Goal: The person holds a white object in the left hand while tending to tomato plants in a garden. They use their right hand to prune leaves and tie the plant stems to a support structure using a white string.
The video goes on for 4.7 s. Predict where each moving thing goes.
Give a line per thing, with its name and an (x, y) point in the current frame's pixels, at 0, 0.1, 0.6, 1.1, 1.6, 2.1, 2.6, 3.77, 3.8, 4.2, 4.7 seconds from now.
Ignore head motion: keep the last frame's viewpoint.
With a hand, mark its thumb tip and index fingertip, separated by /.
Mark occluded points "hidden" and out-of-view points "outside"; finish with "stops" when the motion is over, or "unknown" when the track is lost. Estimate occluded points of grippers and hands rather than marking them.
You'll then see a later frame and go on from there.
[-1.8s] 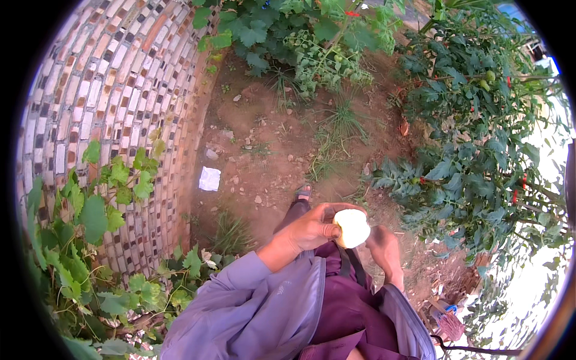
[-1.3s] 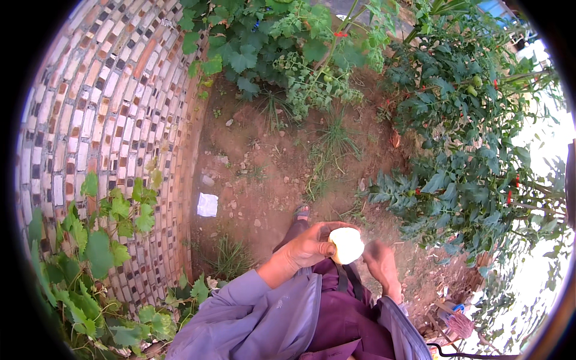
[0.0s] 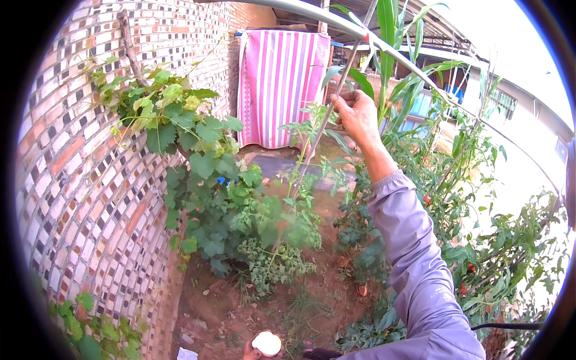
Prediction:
partly eaten pale apple: (266, 344) (271, 342) (279, 339) (276, 330) (250, 321) (244, 318) (238, 314) (237, 314) (238, 315) (243, 316) (244, 315)
bamboo stake: (322, 126) (327, 128) (306, 137) (306, 114) (301, 115) (305, 116) (301, 111) (298, 120) (299, 121) (295, 139) (302, 124)
left hand: (257, 352)/(265, 335) (262, 350)/(270, 332) (272, 348)/(278, 327) (269, 341)/(273, 322) (247, 327)/(247, 317) unknown
right hand: (333, 98)/(340, 102) (335, 97)/(342, 102) (324, 79)/(328, 84) (310, 73)/(318, 74) (306, 77)/(312, 77) (312, 77)/(318, 78) (305, 75)/(312, 76) (310, 64)/(315, 68) (310, 65)/(315, 69) (306, 64)/(317, 71) (314, 67)/(319, 69)

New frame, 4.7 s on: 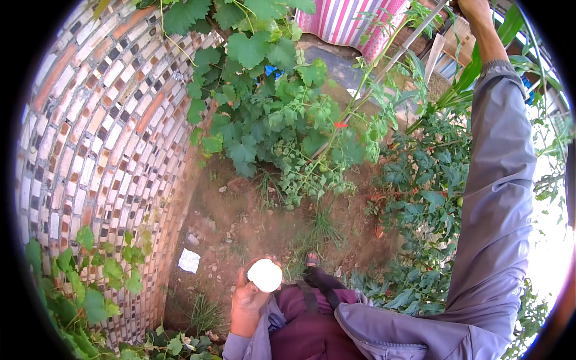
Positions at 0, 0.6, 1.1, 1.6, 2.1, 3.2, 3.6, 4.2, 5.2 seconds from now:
partly eaten pale apple: (265, 274) (267, 271) (268, 268) (262, 267) (252, 272) (247, 269) (243, 271) (258, 254) (361, 109)
bamboo stake: (411, 39) (425, 52) (434, 102) (433, 124) stops
left hand: (253, 287)/(266, 256) (253, 284)/(271, 255) (256, 279)/(274, 251) (249, 279)/(267, 251) (240, 284)/(255, 257) (236, 278)/(250, 254) (233, 281)/(245, 257) (243, 262)/(258, 236) (354, 93)/(369, 109)
right hand: outside (476, 1)/(472, 4) (496, 77)/(494, 78) (388, 150)/(393, 146) (375, 141)/(380, 146) (339, 143)/(338, 136) (324, 139)/(325, 136) (357, 138)/(359, 136) (360, 151)/(366, 151)

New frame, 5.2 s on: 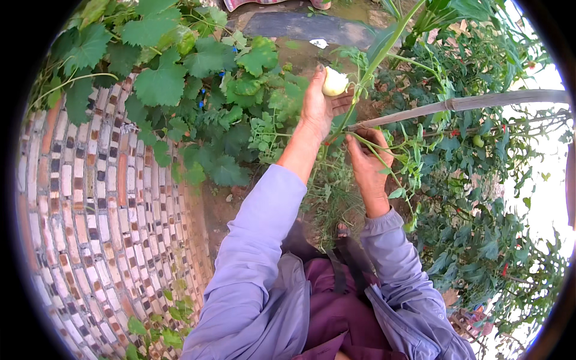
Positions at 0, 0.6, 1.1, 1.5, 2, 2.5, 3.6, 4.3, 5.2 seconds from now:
partly eaten pale apple: (334, 83) (357, 96) (365, 93) (355, 95) (342, 99) (344, 100) (393, 64) (224, 159) (301, 295)
leafy tomato side shoot: (403, 157) (406, 126) (403, 100) (454, 93) hidden hidden hidden hidden hidden
left hand: (317, 67)/(343, 77) (343, 77)/(363, 97) (353, 74)/(371, 94) (343, 75)/(360, 92) (321, 84)/(343, 90) (326, 86)/(347, 94) (389, 32)/(410, 49) (201, 146)/(239, 147) (276, 301)/(311, 274)
right hand: (351, 137)/(358, 133) (371, 133)/(367, 132) (377, 128)/(375, 135) (428, 166)/(431, 170) (458, 87)/(449, 78) (435, 58)/(428, 44) (439, 37)/(433, 42) (464, 63)/(462, 67) (445, 98)/(439, 65)

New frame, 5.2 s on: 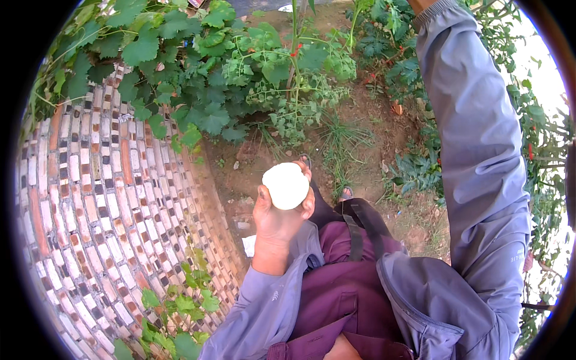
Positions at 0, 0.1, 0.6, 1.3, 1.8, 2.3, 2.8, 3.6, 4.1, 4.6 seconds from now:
partly eaten pale apple: (285, 185) (293, 204) (316, 231) (318, 288) (311, 274) outside outside outside (310, 354) (333, 293)
left hand: (251, 189)/(294, 163) (261, 206)/(303, 177) (293, 240)/(325, 203) (296, 287)/(362, 260) (261, 266)/(358, 256) outside outside outside (272, 350)/(342, 344) (317, 290)/(355, 278)
right hand: outside outside (413, 197)/(412, 194) (367, 275)/(368, 274) (355, 281)/(357, 280) (354, 278)/(355, 276) (350, 280)/(351, 279) (347, 276)/(347, 274) (334, 284)/(336, 282) (325, 292)/(327, 293)

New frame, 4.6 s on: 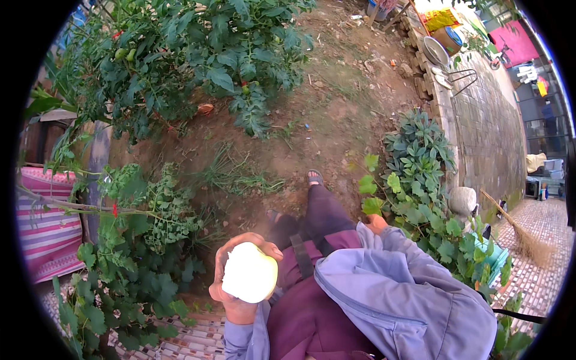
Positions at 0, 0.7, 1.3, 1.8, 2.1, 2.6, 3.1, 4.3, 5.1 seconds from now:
partly eaten pale apple: (249, 273) (364, 135) (373, 65) (376, 36) (390, 33) (425, 39) (439, 40) outside outside
left hand: (223, 292)/(253, 240) (344, 134)/(367, 124) (357, 53)/(380, 67) (365, 22)/(384, 45) (382, 22)/(394, 39) (423, 30)/(424, 42) (438, 32)/(436, 42) outside/(382, 4) outside
right hand: (362, 226)/(365, 223) (385, 204)/(384, 204) (378, 195)/(376, 197) (381, 186)/(379, 188) (389, 177)/(388, 180) (422, 146)/(421, 148) (419, 142)/(417, 144) (416, 86)/(415, 90) (392, 20)/(394, 23)

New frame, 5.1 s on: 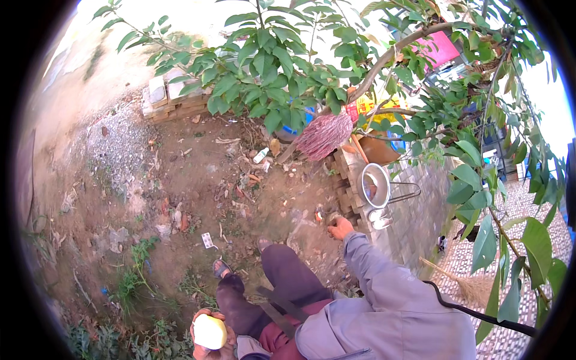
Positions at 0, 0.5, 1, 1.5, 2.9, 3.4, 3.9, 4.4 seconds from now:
partly eaten pale apple: (210, 331) (223, 262) (241, 196) (249, 183) (260, 175) (262, 171) (263, 163) (266, 158)
left hand: (202, 341)/(199, 309) (217, 268)/(208, 240) (237, 197)/(228, 177) (248, 186)/(236, 164) (261, 180)/(246, 157) (266, 173)/(252, 155) (265, 161)/(251, 148) (267, 155)/(256, 146)
right hand: (330, 227)/(331, 226) (373, 121)/(378, 122) (371, 125)/(371, 127) (372, 126)/(371, 128) (376, 109)/(377, 108) (403, 133)/(407, 131) (419, 149)/(422, 147) (422, 138)/(425, 137)

